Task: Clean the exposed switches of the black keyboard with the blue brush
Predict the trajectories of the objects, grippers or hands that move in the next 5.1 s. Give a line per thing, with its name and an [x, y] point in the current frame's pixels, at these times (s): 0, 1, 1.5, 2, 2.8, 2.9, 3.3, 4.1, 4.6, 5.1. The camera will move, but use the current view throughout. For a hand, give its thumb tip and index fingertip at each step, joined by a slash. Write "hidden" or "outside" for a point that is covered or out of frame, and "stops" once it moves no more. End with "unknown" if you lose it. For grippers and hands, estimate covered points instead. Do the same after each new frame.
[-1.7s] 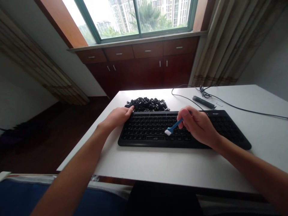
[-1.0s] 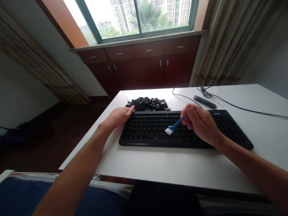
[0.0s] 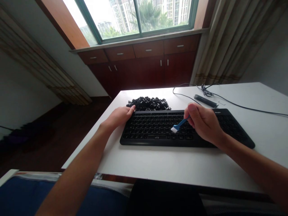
small blue brush with white bristles: [181, 124] [180, 125] [181, 124] [178, 119] [182, 131] [183, 131] [189, 129] [182, 128] [176, 124] [164, 116]
left hand: [136, 108]/[132, 117] [136, 107]/[132, 117] [136, 107]/[132, 117] [134, 105]/[129, 117] [129, 106]/[129, 117] [130, 106]/[129, 117] [130, 106]/[128, 117] stops
right hand: [189, 110]/[186, 120] [183, 116]/[182, 122] [184, 115]/[184, 121] [184, 115]/[182, 119] [198, 131]/[193, 131] [200, 131]/[194, 131] [198, 128]/[195, 129] [188, 134]/[184, 129] [183, 132]/[174, 124] [171, 117]/[165, 114]

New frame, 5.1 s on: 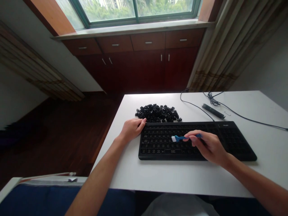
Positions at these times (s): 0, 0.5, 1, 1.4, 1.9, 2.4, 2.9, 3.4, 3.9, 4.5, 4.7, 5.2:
small blue brush with white bristles: [185, 137] [189, 139] [189, 137] [192, 137] [195, 137] [195, 136] [194, 143] [183, 140] [186, 130] [188, 128] [190, 131] [193, 136]
right hand: [192, 139]/[187, 136] [196, 143]/[191, 141] [196, 143]/[190, 139] [202, 137]/[194, 137] [200, 140]/[196, 138] [200, 138]/[195, 138] [198, 144]/[196, 145] [181, 138]/[188, 142] [187, 131]/[187, 134] [185, 128]/[194, 126] [188, 129]/[195, 128] [189, 134]/[196, 132]

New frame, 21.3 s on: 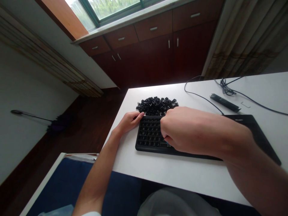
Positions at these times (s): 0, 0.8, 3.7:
small blue brush with white bristles: hidden [168, 134] [154, 137]
right hand: [170, 131]/[169, 136] [168, 123]/[173, 130] [162, 127]/[164, 134]

